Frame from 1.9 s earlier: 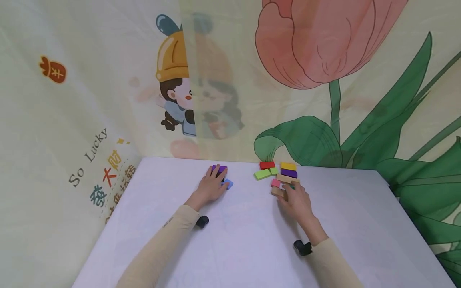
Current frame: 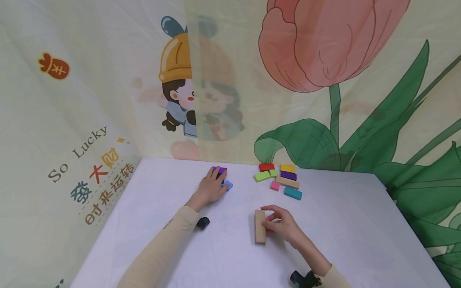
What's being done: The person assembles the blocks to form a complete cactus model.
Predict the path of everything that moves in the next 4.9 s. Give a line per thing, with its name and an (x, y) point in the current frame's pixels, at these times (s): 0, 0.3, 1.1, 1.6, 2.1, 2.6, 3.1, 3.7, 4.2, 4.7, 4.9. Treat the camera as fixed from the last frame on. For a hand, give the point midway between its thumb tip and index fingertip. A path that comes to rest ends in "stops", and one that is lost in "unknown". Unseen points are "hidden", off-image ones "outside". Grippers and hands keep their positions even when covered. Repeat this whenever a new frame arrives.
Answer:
long wooden block: (260, 226) (256, 238) (253, 254) stops
long wooden block: (287, 182) (287, 182) (287, 182) (287, 182) (284, 182) (284, 184) (286, 184) (266, 201) (252, 218) stops
right hand: (260, 216) (254, 228) (252, 243) (274, 200) (290, 183) (289, 186) (288, 182) (267, 196) (252, 213) (253, 216) (253, 217)

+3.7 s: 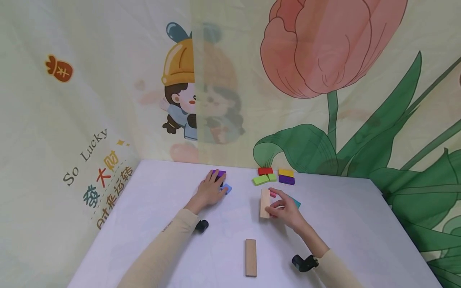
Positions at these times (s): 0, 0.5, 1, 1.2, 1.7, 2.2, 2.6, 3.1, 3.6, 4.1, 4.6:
long wooden block: (265, 204) (251, 221) (252, 223) stops
small pink block: (273, 194) (273, 194) (273, 194) (273, 194) (273, 194) (273, 194) (272, 193) (258, 196) (251, 206) stops
right hand: (266, 199) (251, 216) (252, 219) (252, 220) (251, 221) (270, 190) (271, 194) (258, 194) (251, 204) stops

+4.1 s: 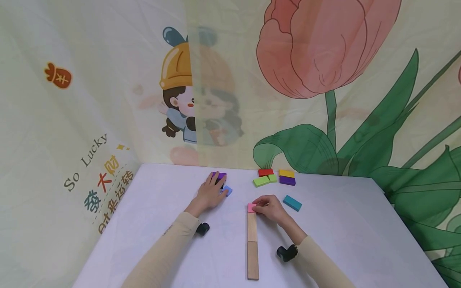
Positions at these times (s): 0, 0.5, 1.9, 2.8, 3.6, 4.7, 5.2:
teal block: (292, 203) (292, 203) (266, 195) (252, 196) stops
dark purple block: (287, 180) (287, 180) (287, 180) (287, 180) (287, 180) (286, 189) (257, 179)
right hand: (251, 206) (251, 206) (266, 190) (251, 192) (266, 184) (287, 188) (261, 175)

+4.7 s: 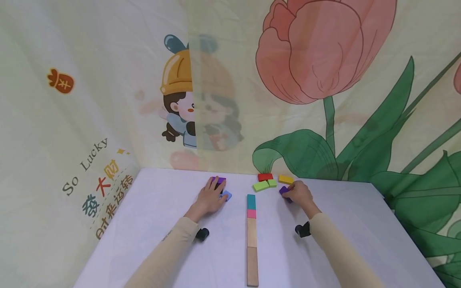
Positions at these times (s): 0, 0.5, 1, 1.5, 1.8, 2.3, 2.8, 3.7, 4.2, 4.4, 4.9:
dark purple block: (285, 194) (256, 184) (250, 185) stops
right hand: (286, 193) (260, 180) (254, 181) (254, 181) (253, 182) (252, 184) (250, 186) (251, 185) (274, 181) (276, 183) (278, 183)

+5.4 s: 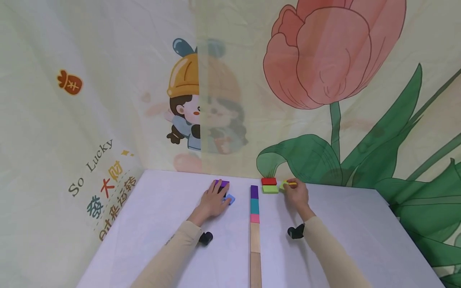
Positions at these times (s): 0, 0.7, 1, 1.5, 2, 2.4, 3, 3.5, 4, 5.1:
small lime green block: (282, 185) (263, 181) (260, 182) (254, 180) stops
long lime green block: (270, 189) (270, 189) (270, 189) (270, 189) (270, 189) (270, 189) (270, 189) (270, 189) hidden (272, 209)
right hand: (286, 184) (264, 178) (262, 180) (256, 179) (256, 180) (256, 182) (255, 182) (255, 182) (259, 178) (272, 210)

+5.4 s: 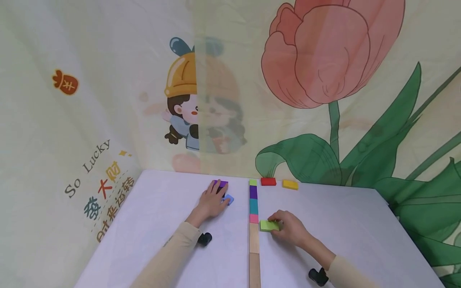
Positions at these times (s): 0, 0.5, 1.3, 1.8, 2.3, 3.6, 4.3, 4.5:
yellow block: (290, 184) (290, 184) (290, 184) (287, 181) (289, 189) (276, 214) stops
right hand: (268, 227) (266, 232) (288, 194) (288, 180) (290, 187) (275, 209) (274, 210) (275, 204)

